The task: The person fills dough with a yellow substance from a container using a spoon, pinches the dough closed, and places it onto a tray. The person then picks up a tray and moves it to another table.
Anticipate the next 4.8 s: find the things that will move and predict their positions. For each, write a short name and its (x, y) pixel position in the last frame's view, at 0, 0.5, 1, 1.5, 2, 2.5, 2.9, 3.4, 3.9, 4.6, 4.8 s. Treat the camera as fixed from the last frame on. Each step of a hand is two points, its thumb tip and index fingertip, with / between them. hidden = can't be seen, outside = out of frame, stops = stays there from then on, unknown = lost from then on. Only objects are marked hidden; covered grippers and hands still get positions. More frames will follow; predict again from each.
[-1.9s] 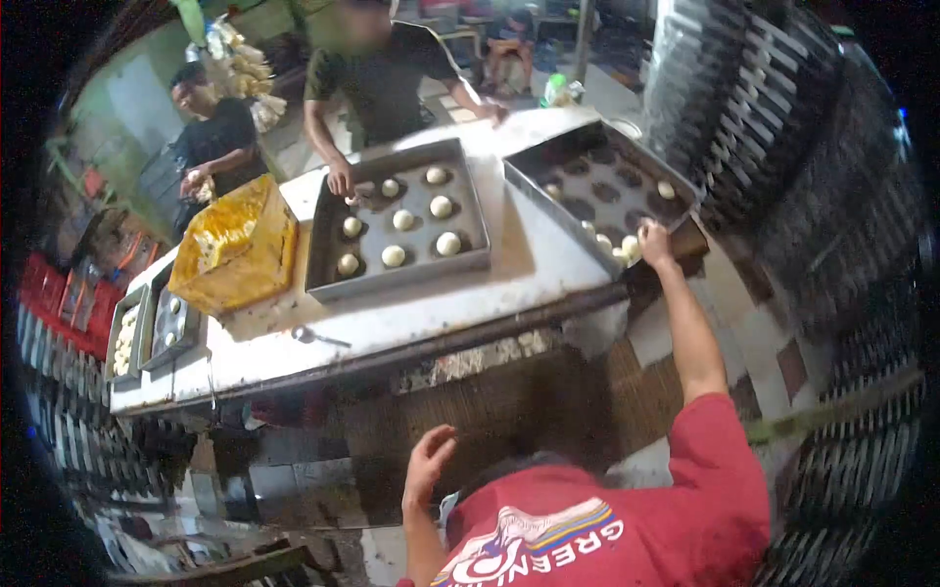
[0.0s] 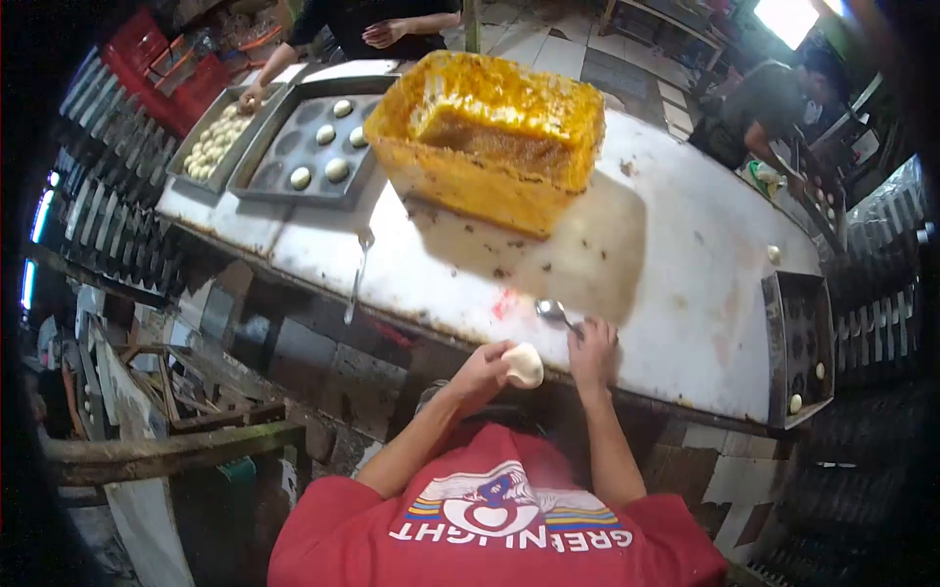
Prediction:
dough ball: (523, 365) (462, 264) (424, 240) (463, 201) (520, 245) (470, 317) (365, 377) (376, 450) (480, 483) (633, 445) (663, 406)
metal spoon: (562, 317) (541, 138) (516, 163) (547, 150) (565, 244) (551, 299) stops
left hand: (516, 360)/(526, 353) (465, 277)/(476, 266) (413, 235)/(431, 240) (457, 200)/(470, 193) (491, 227)/(523, 228) (461, 341)/(473, 305) (366, 382)/(373, 353) (368, 454)/(379, 431) (481, 475)/(484, 461) (642, 472)/(630, 430) (669, 448)/(656, 397)
right hand: (577, 334)/(581, 327) (550, 124)/(548, 127) (514, 139)/(515, 141) (552, 135)/(553, 137) (590, 262)/(585, 252) (533, 298)/(533, 295) (393, 391)/(389, 376) (381, 454)/(394, 446) (486, 497)/(495, 489) (642, 437)/(637, 426) (652, 397)/(646, 378)

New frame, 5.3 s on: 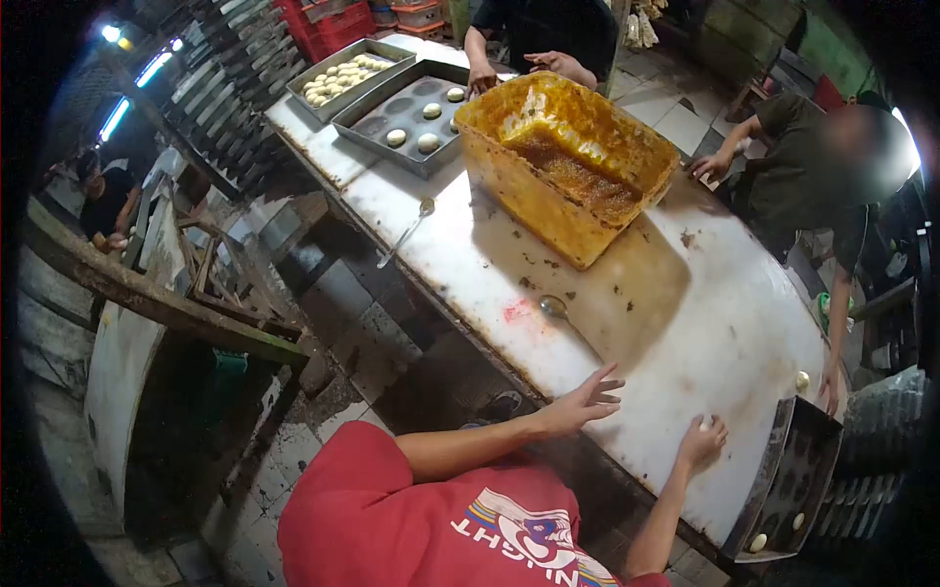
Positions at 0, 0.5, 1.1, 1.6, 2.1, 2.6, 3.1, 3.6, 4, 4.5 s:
dough ball: (707, 426) (699, 433) (638, 438) (347, 120) (366, 126) (371, 121) stops
metal spoon: (568, 321) (568, 321) (568, 321) (568, 321) (568, 321) (568, 321) (568, 323) (605, 331) (612, 375) (599, 371)
left hand: (613, 407)/(615, 362) (617, 423)/(617, 380) (421, 330)/(455, 308) (235, 220)/(258, 208) (226, 262)/(242, 255) (302, 241)/(312, 244) (369, 295)/(362, 305) (405, 351)/(399, 348) (416, 378)/(406, 372) (404, 426)/(403, 439)
right hand: (704, 419)/(714, 419) (694, 427)/(701, 426) (624, 441)/(637, 430) (337, 114)/(348, 112) (362, 128)/(368, 121) (321, 151)/(329, 144) (565, 338)/(570, 335) (611, 357)/(612, 351) (610, 387)/(614, 378) (586, 382)/(593, 375)

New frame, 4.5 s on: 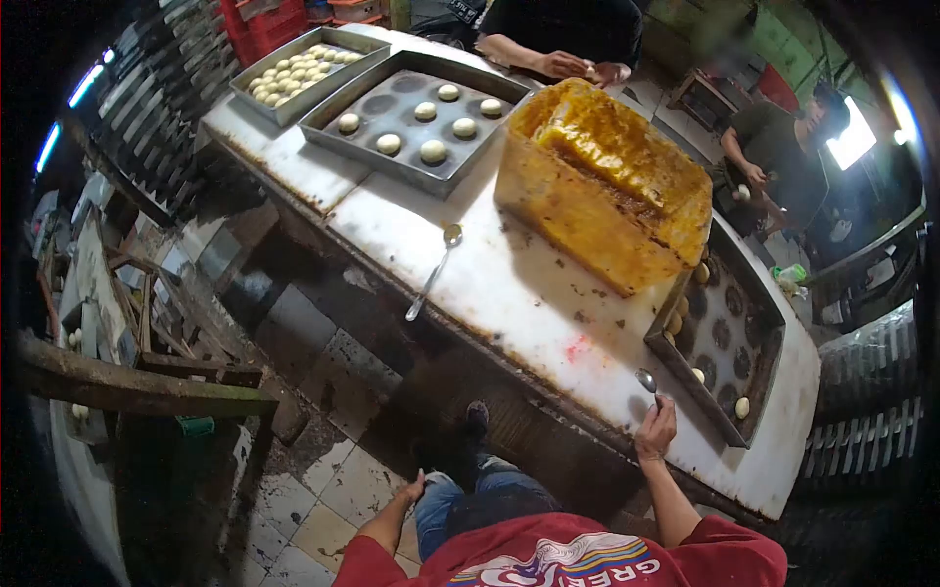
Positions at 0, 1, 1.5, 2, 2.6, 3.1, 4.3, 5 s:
left hand: (421, 470)/(419, 480) (404, 493)/(419, 502) unknown

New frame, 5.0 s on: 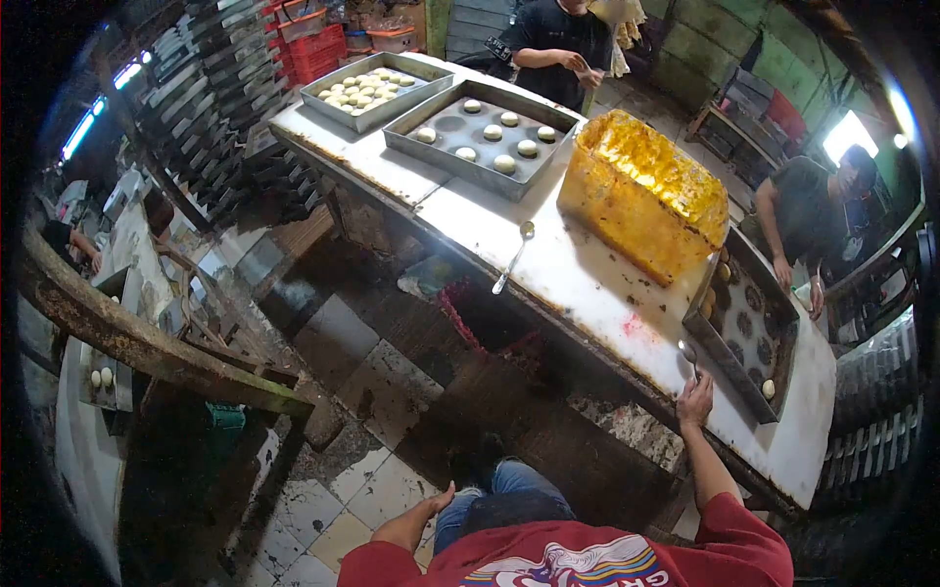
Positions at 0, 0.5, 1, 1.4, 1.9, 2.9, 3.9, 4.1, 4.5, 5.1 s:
left hand: (455, 481)/(454, 497) (454, 473)/(458, 488) (487, 168)/(482, 178) (529, 168)/(508, 161) (530, 176)/(507, 163) (518, 162)/(512, 144) (514, 163)/(508, 163) stops

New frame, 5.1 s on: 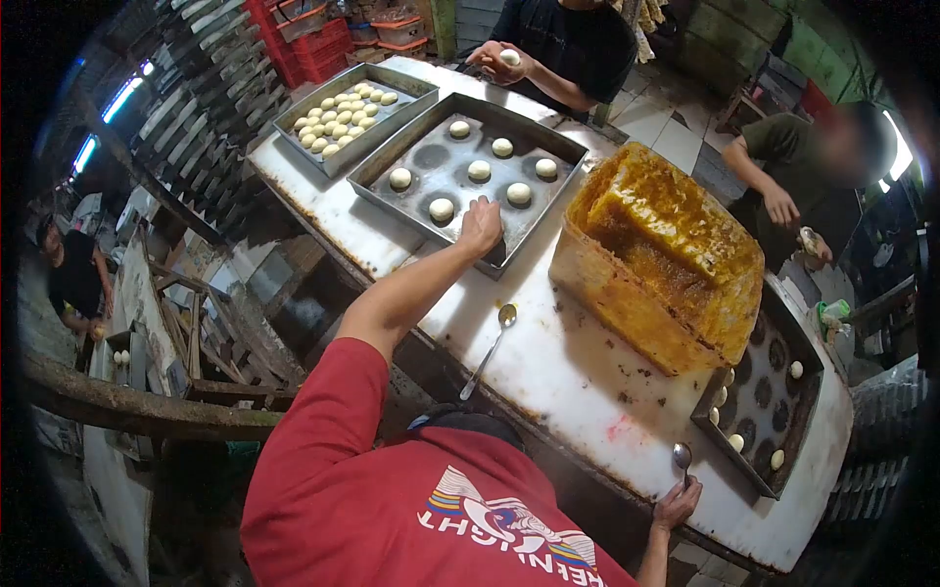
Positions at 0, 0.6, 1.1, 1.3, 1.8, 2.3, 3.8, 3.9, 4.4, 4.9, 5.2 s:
left hand: (496, 218)/(492, 213) (509, 227)/(490, 217) (512, 226)/(491, 221) (514, 229)/(492, 221) (391, 208)/(380, 203) (399, 507)/(393, 494) (472, 564)/(453, 563) stops

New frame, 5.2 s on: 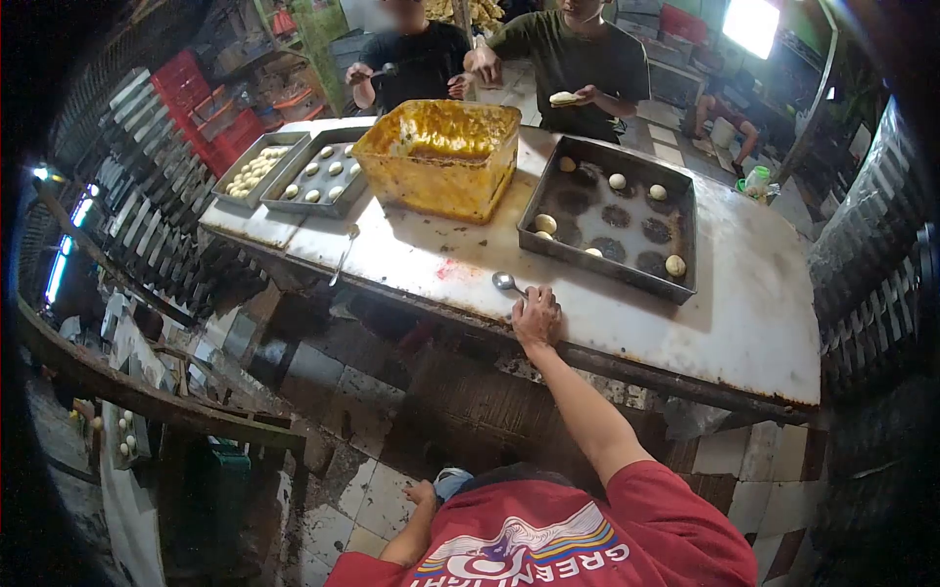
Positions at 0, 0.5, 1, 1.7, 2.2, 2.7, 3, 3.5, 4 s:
left hand: (422, 481)/(405, 486) (473, 468)/(477, 437) (490, 535)/(531, 481) (501, 532)/(538, 482) (497, 527)/(532, 475) (494, 530)/(530, 478) (492, 524)/(523, 475) (486, 519)/(519, 473) (488, 552)/(514, 506)

